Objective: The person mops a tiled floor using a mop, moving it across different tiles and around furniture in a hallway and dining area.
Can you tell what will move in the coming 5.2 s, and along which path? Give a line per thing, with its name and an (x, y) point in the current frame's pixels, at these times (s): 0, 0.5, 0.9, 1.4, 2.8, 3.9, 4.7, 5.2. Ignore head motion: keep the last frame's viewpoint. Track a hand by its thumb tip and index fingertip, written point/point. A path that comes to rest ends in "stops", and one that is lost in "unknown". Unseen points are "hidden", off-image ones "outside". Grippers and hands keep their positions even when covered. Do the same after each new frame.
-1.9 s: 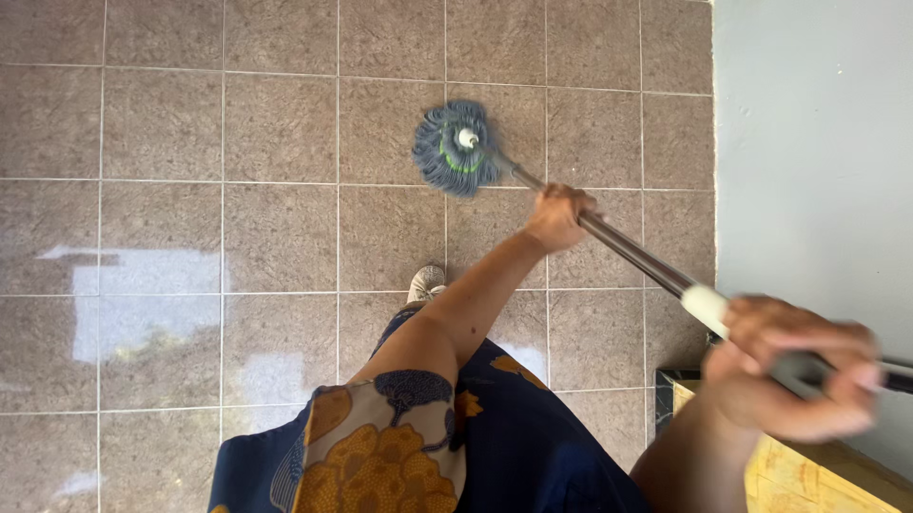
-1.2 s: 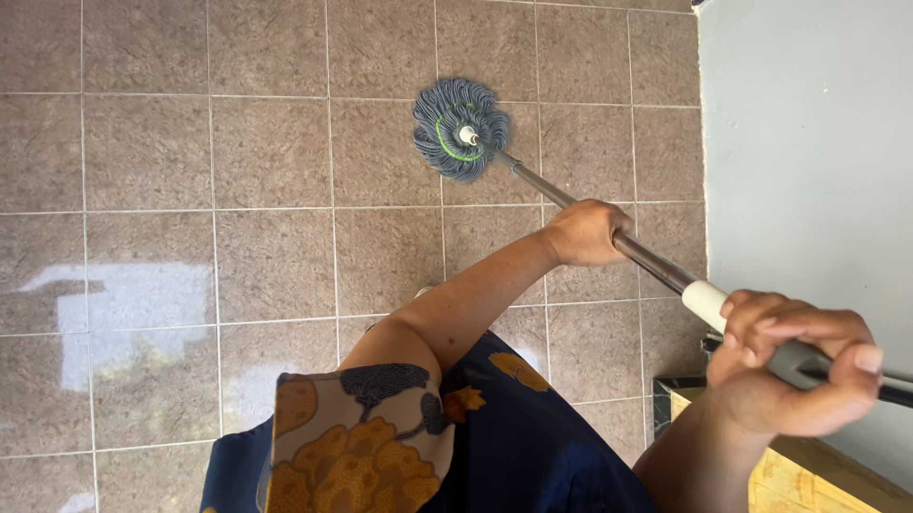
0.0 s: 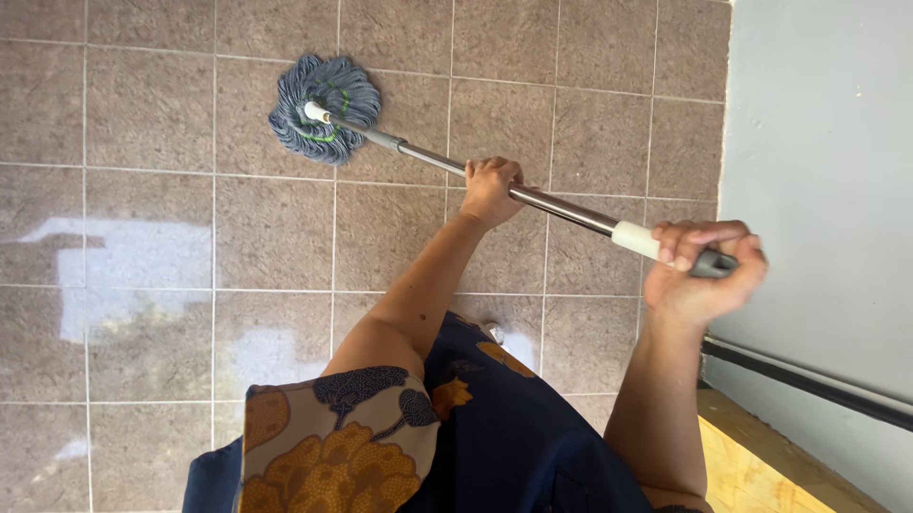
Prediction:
string mop with blue-grey head and metal handle: (531, 197) (684, 224) (746, 234) (664, 238) (707, 238) (745, 224) (751, 215) outside
left hand: (540, 191)/(521, 187) (692, 220)/(670, 218) (728, 233)/(717, 236) (647, 239)/(636, 237) (702, 241)/(680, 241) (732, 237)/(714, 234) (719, 219)/(718, 209) (880, 244)/(864, 238)
right hand: (765, 250)/(709, 256) outside/(857, 348) outside outside (866, 305)/(795, 297) outside/(898, 303) outside outside

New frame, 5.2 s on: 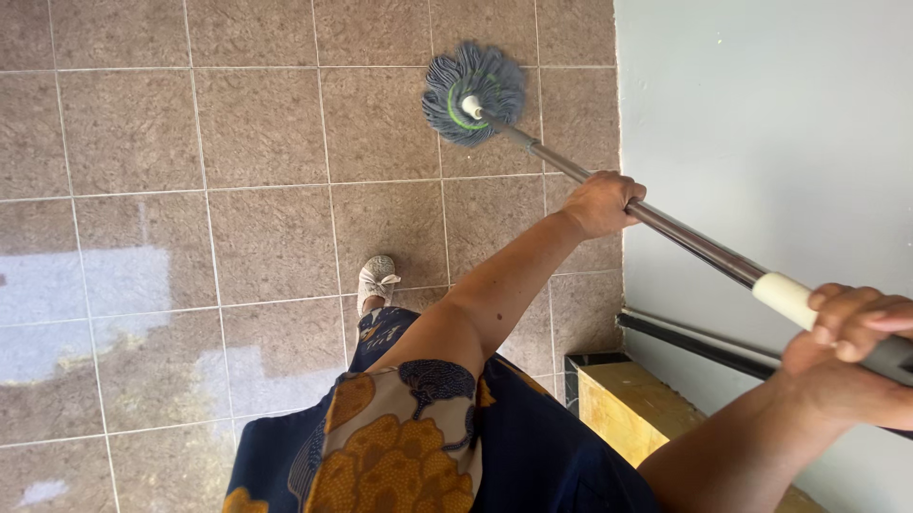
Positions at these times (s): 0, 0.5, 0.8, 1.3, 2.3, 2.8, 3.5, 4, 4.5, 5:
string mop with blue-grey head and metal handle: (645, 214) (562, 219) (641, 254) (705, 208) (739, 199) (747, 179) (761, 185) (784, 224) (681, 224) (799, 257)
left hand: (638, 220)/(624, 216) (556, 223)/(545, 220) (635, 253)/(618, 257) (686, 204)/(673, 200) (724, 193)/(703, 192) (730, 181)/(707, 180) (736, 189)/(723, 184) (750, 220)/(733, 223) (673, 210)/(649, 213) (783, 254)/(762, 247)
right hand: outside/(852, 335) (853, 248)/(797, 261) outside/(903, 356) outside/(855, 303) outside/(849, 267) (898, 254)/(835, 244) outside/(874, 270) outside outside outside

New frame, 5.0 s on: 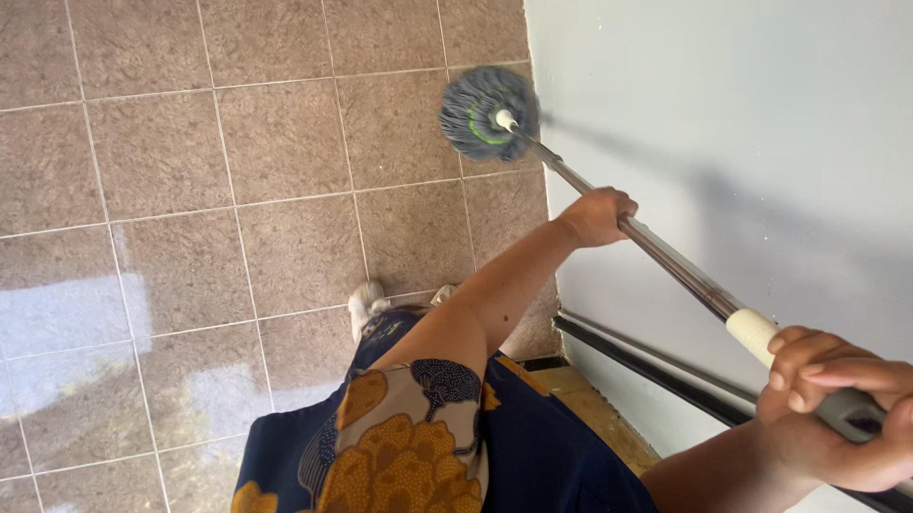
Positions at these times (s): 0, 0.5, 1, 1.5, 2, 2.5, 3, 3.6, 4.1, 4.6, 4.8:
string mop with blue-grey head and metal handle: (635, 231) (565, 234) (490, 229) (616, 241) (628, 229) (612, 211) (629, 223) (686, 258) (548, 211) (545, 213) (591, 211)
left hand: (637, 230)/(620, 225) (556, 239)/(548, 235) (485, 228)/(478, 228) (617, 240)/(606, 237) (645, 233)/(613, 219) (618, 205)/(601, 202) (621, 221)/(615, 217) (670, 262)/(661, 260) (536, 215)/(532, 212) (552, 214)/(540, 210) (604, 210)/(586, 205)
right hand: outside/(824, 382) (888, 319)/(829, 322) (773, 263)/(721, 278) (860, 426)/(783, 378) (745, 293)/(684, 288) (705, 268)/(655, 260) (741, 283)/(685, 281) outside/(859, 340) (736, 213)/(684, 226) (807, 265)/(740, 279) (849, 301)/(779, 305)

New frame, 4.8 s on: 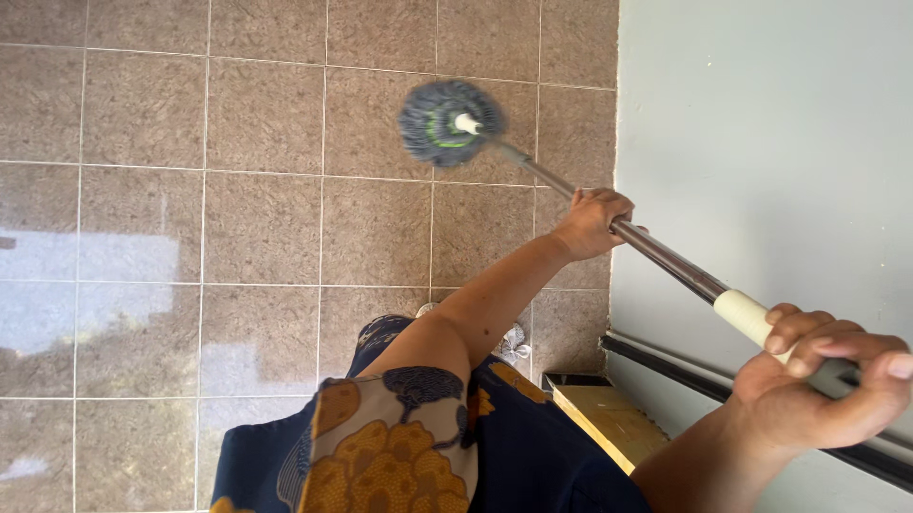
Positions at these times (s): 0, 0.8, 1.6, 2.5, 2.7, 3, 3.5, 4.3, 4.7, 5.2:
string mop with blue-grey head and metal handle: (628, 232) (540, 201) (616, 215) (553, 211) (533, 218) (623, 261) (669, 244) (662, 244) (723, 288) (606, 254)
left hand: (638, 235)/(620, 228) (533, 202)/(528, 198) (635, 222)/(615, 212) (550, 218)/(542, 214) (535, 222)/(523, 219) (617, 264)/(605, 262) (664, 254)/(659, 238) (676, 247)/(652, 245) (709, 290)/(705, 281) (591, 258)/(586, 253)
right hand: (893, 359)/(815, 353) (779, 233)/(723, 248) (874, 352)/(777, 340) (855, 245)/(778, 250) (808, 250)/(737, 270) outside/(881, 399) (760, 335)/(745, 316) (749, 306)/(700, 301) outside/(857, 376) (799, 282)/(745, 290)

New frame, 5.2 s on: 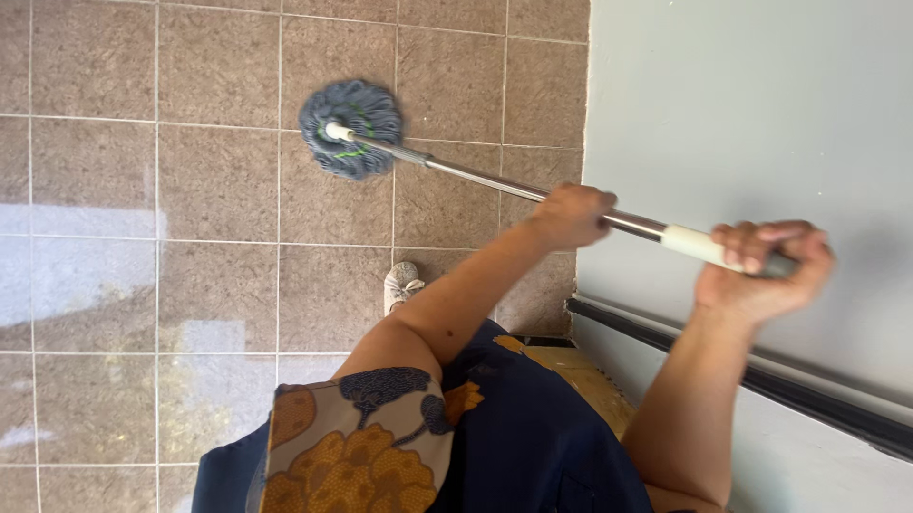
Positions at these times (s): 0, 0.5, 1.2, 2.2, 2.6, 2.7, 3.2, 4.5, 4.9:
string mop with blue-grey head and metal handle: (619, 219) (579, 203) (718, 241) (676, 205) (741, 207) (730, 208) (598, 156) (580, 192) (568, 140)
left hand: (601, 224)/(596, 219) (569, 210)/(570, 201) (704, 250)/(701, 239) (663, 204)/(648, 207) (718, 207)/(714, 202) (709, 212)/(704, 207) (584, 151)/(581, 149) (594, 183)/(579, 191) (581, 144)/(579, 133)
right hand: (825, 241)/(767, 252) (893, 302)/(836, 303) outside outside outside outside (865, 257)/(783, 241) (755, 257)/(687, 271) (613, 175)/(588, 188)

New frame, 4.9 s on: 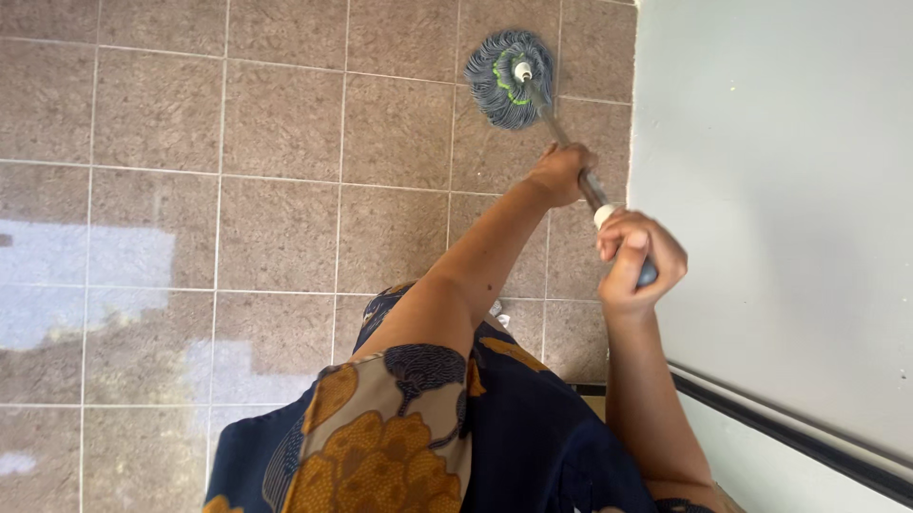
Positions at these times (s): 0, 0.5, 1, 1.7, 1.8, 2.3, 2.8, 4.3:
string mop with blue-grey head and metal handle: (591, 190) (695, 213) (754, 220) (719, 246) (724, 251) (591, 192) (549, 179) (409, 187)
left hand: (601, 189)/(598, 178) (676, 213)/(665, 214) (728, 223)/(713, 226) (698, 243)/(684, 245) (708, 248)/(699, 246) (580, 186)/(576, 184) (544, 170)/(538, 167) (435, 182)/(429, 184)
right hand: (641, 232)/(615, 240) (843, 271)/(783, 276) outside outside outside (734, 236)/(695, 240) (722, 262)/(652, 224) (492, 257)/(447, 251)

